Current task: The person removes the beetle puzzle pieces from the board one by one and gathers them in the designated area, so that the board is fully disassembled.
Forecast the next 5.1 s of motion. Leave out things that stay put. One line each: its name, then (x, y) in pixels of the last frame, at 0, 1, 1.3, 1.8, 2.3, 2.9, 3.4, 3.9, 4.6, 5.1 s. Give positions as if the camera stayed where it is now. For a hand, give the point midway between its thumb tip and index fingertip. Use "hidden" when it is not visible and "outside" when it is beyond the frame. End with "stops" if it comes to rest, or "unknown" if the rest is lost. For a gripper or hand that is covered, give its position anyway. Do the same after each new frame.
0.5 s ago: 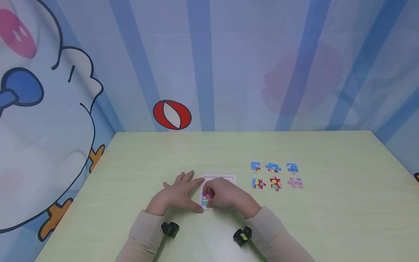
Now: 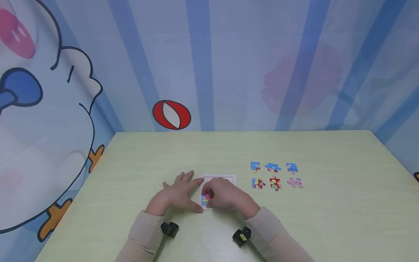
blue and magenta corner puzzle piece: (206, 199) (206, 199) (207, 199) (222, 190) (245, 189) (254, 196) (257, 198) stops
right hand: (206, 196) (205, 195) (206, 192) (220, 185) (243, 183) (251, 188) (254, 190) (254, 190) (237, 179) (221, 186)

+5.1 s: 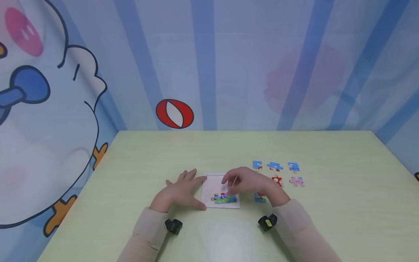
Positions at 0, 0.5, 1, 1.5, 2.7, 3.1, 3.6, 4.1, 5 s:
green and red edge puzzle piece: (220, 199) (220, 199) (218, 198) (219, 199) (219, 198) (221, 199) (237, 200) (265, 203) (281, 203)
right hand: (224, 185) (218, 189) (216, 192) (217, 194) (217, 192) (220, 191) (237, 192) (260, 196) (274, 195)

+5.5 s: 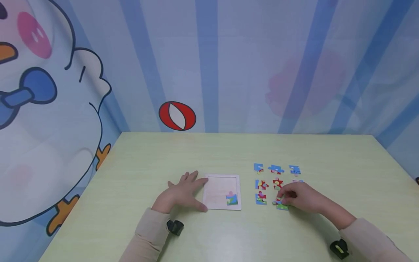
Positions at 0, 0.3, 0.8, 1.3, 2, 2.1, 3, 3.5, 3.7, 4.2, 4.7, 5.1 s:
blue-green corner puzzle piece with pink tab: (232, 199) (232, 199) (232, 199) (232, 199) (232, 199) (232, 199) (232, 199) (232, 199) (232, 199) (231, 200) (232, 201) (241, 201)
right hand: (273, 196) (273, 196) (272, 194) (261, 188) (240, 189) (237, 190) (227, 194) (227, 196) (228, 196) (228, 195) (230, 191) (237, 191)

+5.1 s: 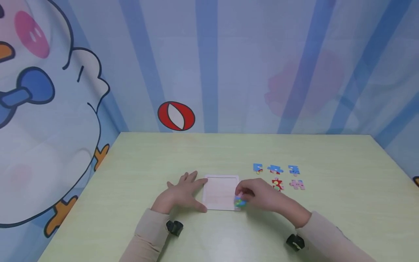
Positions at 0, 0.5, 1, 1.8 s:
blue-green corner puzzle piece with pink tab: (240, 202) (269, 200) (296, 203) (301, 205)
right hand: (237, 191) (262, 191) (286, 194) (292, 195)

